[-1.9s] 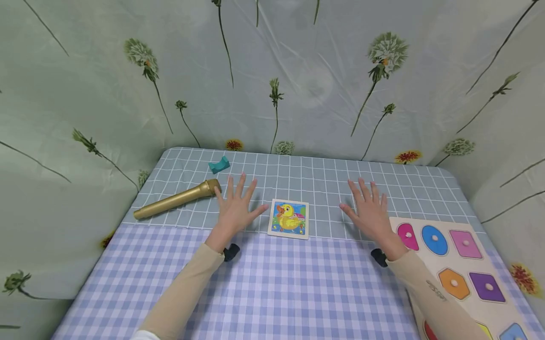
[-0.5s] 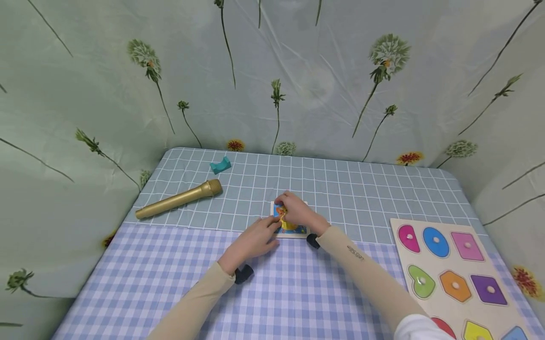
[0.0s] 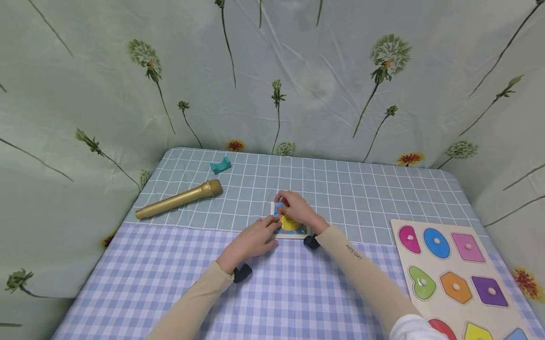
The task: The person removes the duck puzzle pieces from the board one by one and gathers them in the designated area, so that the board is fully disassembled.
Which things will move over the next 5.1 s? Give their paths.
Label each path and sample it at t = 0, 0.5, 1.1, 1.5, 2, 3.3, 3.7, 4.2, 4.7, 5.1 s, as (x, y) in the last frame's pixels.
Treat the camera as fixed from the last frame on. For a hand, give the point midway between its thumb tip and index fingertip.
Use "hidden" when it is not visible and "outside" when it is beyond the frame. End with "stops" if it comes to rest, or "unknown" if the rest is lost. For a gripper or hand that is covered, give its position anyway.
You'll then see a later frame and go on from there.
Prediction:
blue puzzle piece with orange beak: (279, 208) (316, 205) (319, 206) hidden hidden (318, 207) stops
yellow duck head puzzle piece: (289, 210) (289, 210) (289, 210) (289, 210) (288, 210) (329, 205) stops
left hand: (277, 234) (282, 234) (288, 233) (288, 233) stops
right hand: (274, 206) (313, 200) (316, 205) (300, 203) (285, 211) (332, 204) (331, 205) (296, 212) (296, 210) (300, 203)

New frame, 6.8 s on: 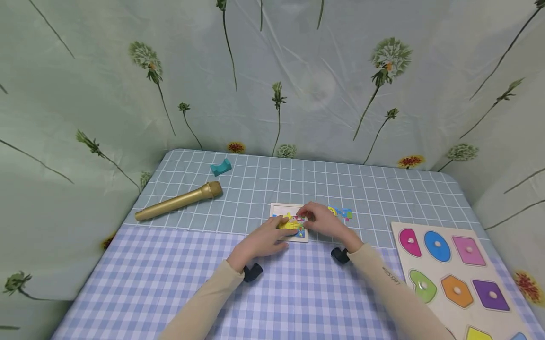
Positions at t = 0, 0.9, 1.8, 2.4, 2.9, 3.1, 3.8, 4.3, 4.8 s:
duck tail puzzle piece with pink flower: (301, 221) (310, 220) (348, 226) stops
yellow duck body puzzle piece: (290, 222) (290, 222) (290, 222) (290, 222) (289, 221) (289, 221) (297, 218) (332, 221) (332, 223)
right hand: (299, 221) (312, 214) (348, 223) (339, 219) (291, 221) (288, 221) (296, 213) (332, 215) (333, 218)

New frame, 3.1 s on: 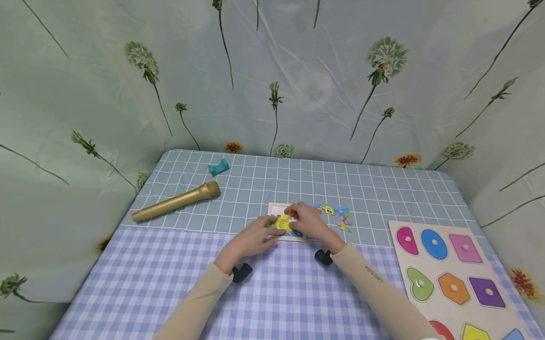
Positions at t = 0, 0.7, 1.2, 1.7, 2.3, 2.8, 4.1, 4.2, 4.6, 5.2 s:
yellow duck body puzzle piece: (286, 221) (294, 218) (329, 220) stops
blue and yellow duck chest puzzle piece: (278, 220) (278, 220) (278, 220) (278, 220) (278, 220) (276, 220) (317, 219) (316, 220) (317, 221) hidden
right hand: (285, 220) (294, 213) (329, 214) (331, 217) (291, 220) (276, 221) (316, 216) (317, 217) (317, 220) (297, 227)

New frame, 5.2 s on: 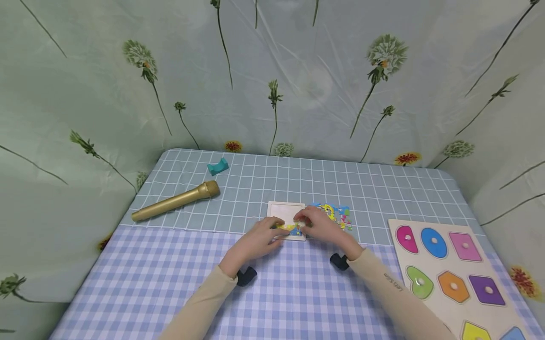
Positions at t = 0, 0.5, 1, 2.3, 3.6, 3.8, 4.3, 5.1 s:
blue water corner puzzle piece: (296, 231) (296, 231) (295, 231) (346, 234) stops
yellow and blue duck belly puzzle piece: (288, 229) (288, 229) (288, 229) (288, 229) (286, 229) (285, 228) (322, 231) (330, 234)
left hand: (284, 238) (283, 239) (283, 239) (284, 239) (271, 240) stops
right hand: (296, 226) (294, 230) (294, 229) (346, 233) (285, 229) (286, 227) (321, 229) (330, 233)

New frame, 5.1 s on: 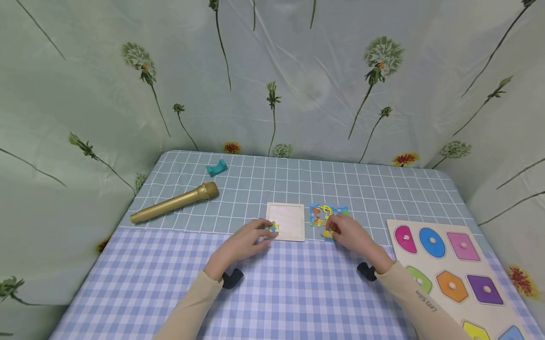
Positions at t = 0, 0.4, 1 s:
right hand: (329, 233) (303, 229) (271, 230)

